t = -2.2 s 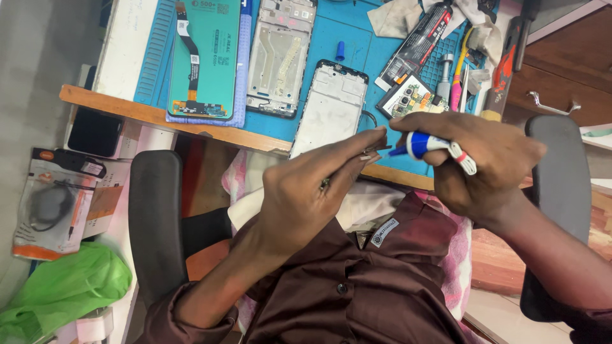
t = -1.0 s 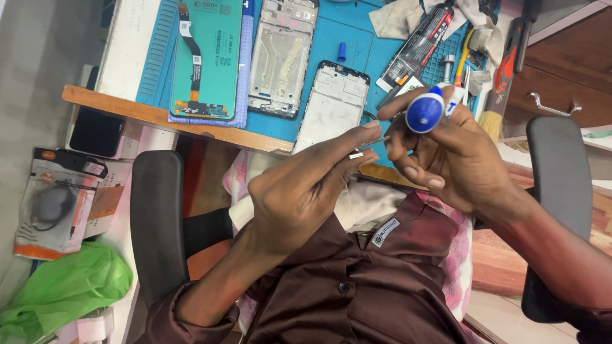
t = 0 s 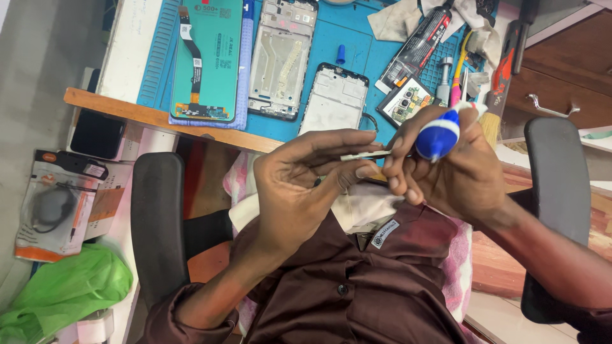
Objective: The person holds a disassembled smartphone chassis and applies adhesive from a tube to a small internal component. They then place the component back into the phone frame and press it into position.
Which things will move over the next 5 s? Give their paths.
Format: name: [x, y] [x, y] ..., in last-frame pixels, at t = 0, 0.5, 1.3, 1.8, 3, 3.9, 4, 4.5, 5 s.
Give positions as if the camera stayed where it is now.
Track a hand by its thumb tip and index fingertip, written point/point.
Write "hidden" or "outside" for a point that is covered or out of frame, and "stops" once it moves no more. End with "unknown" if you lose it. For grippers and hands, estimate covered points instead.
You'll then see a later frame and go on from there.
blue and white glue tube: [442, 133] [427, 143] [445, 170] [428, 176] [434, 192] [433, 195] [430, 202] [429, 209] [426, 211]
small flex cable component: [365, 155] [344, 156] [364, 177] [378, 192] stops
left hand: [358, 163]/[362, 134] [349, 160]/[354, 144] [343, 177]/[353, 156] [369, 188]/[371, 165] [366, 181]/[368, 161] [371, 185]/[371, 164] stops
right hand: [444, 132]/[408, 152] [440, 143]/[396, 159] [445, 169]/[406, 151] [420, 165]/[403, 154] [414, 185]/[404, 164] [407, 186]/[400, 166] [402, 199]/[399, 167] [400, 206]/[399, 174] [397, 215]/[400, 174]

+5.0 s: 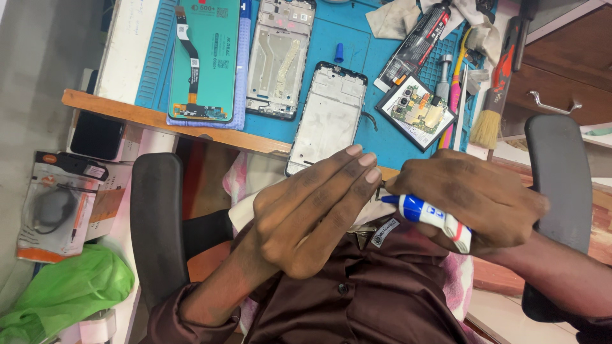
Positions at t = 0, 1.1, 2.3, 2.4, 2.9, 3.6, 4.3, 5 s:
blue and white glue tube: [427, 213] [467, 121] [360, 173] [363, 174] [356, 170] [366, 175] [369, 188] [367, 180]
small flex cable component: [379, 191] [375, 192] [380, 215] [382, 215] [372, 205] [371, 209] [383, 227] [380, 213]
off-white cloth scrap: [393, 19] [393, 19] [393, 19] [393, 19] [379, 71] [363, 139] [415, 95] outside
left hand: [373, 184]/[369, 163] [360, 185]/[365, 166] [382, 215]/[387, 201] [383, 214]/[386, 202] [371, 212]/[372, 198] [367, 208]/[372, 211] [379, 223]/[385, 220] [381, 220]/[386, 214]
right hand: [398, 216]/[401, 175] [480, 102]/[437, 110] [402, 129]/[393, 143] [417, 77]/[420, 65] [396, 54]/[394, 49] [386, 139]/[385, 133] [465, 50]/[440, 47] [336, 55]/[356, 49]

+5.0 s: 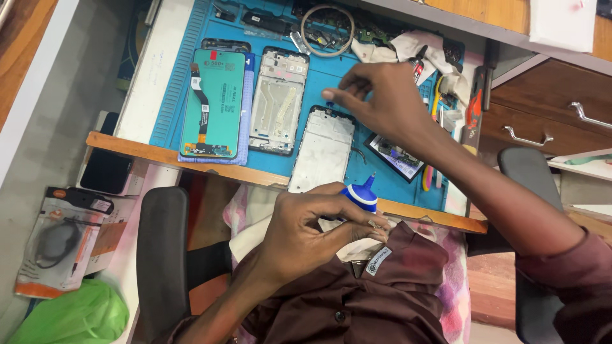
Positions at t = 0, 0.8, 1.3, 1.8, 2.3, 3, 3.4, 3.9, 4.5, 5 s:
blue and white glue tube: [361, 197] [353, 185] [348, 186] [353, 192] [354, 192] [354, 194] [358, 200] [360, 201] [364, 201] [381, 148]
small flex cable component: [373, 225] [370, 212] [364, 220] [368, 227] [368, 225] [368, 225] [372, 231] [374, 231] [367, 232] [356, 222]
small blue glue cap: [330, 102] [359, 98] [378, 129] [387, 146] [386, 147] [383, 149] [379, 153] [379, 159] [364, 169] [398, 106]
left hand: [375, 231]/[378, 225] [372, 216]/[371, 207] [363, 216]/[368, 206] [368, 227]/[371, 214] [369, 226]/[370, 215] [370, 225]/[370, 217] [375, 235]/[377, 223] [376, 233]/[377, 225] [366, 233]/[369, 232] [361, 232]/[357, 227]
right hand: [329, 96]/[345, 91] [365, 98]/[349, 94] [374, 147]/[360, 132] [387, 155]/[368, 148] [388, 152]/[367, 149] [381, 155]/[366, 155] [377, 161]/[364, 162] [378, 170]/[372, 159] [370, 181]/[356, 173] [390, 126]/[381, 120]

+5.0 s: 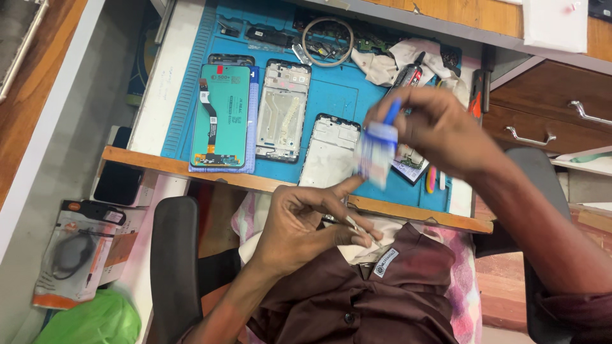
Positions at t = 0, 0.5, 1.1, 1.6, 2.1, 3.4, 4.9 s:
blue and white glue tube: [377, 153] [341, 73] stops
small flex cable component: [353, 225] [345, 215] [308, 162] [293, 155] [301, 158] [304, 161] [294, 150]
small blue glue cap: [392, 112] [358, 53] stops
left hand: [357, 234]/[353, 229] [353, 215]/[354, 208] [309, 167]/[304, 158] [296, 162]/[293, 150] [305, 164]/[301, 154] [305, 163]/[301, 158] [291, 157]/[286, 145]
right hand: [384, 131]/[376, 126] [375, 127]/[367, 112] [345, 175]/[349, 185] [366, 162]/[364, 168] [364, 163]/[359, 166] [367, 170]/[366, 169] [354, 175]/[354, 163]

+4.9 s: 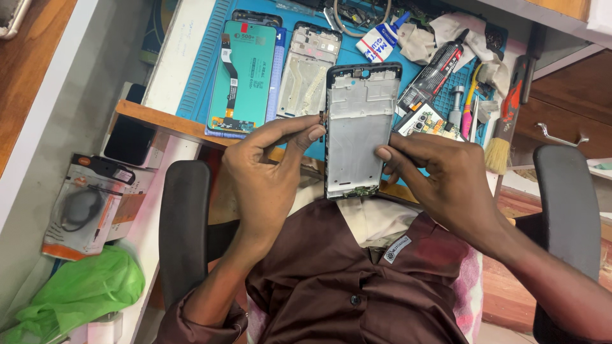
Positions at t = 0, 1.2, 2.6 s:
small flex cable component: [322, 122] [324, 132] [365, 178]
black-edged phone chassis: [360, 132] [355, 135] [396, 194]
left hand: [318, 130]/[314, 115] [323, 135]/[318, 111] [363, 178]/[363, 154]
right hand: [382, 157]/[383, 143] [382, 161]/[391, 144] [394, 151]/[395, 112]

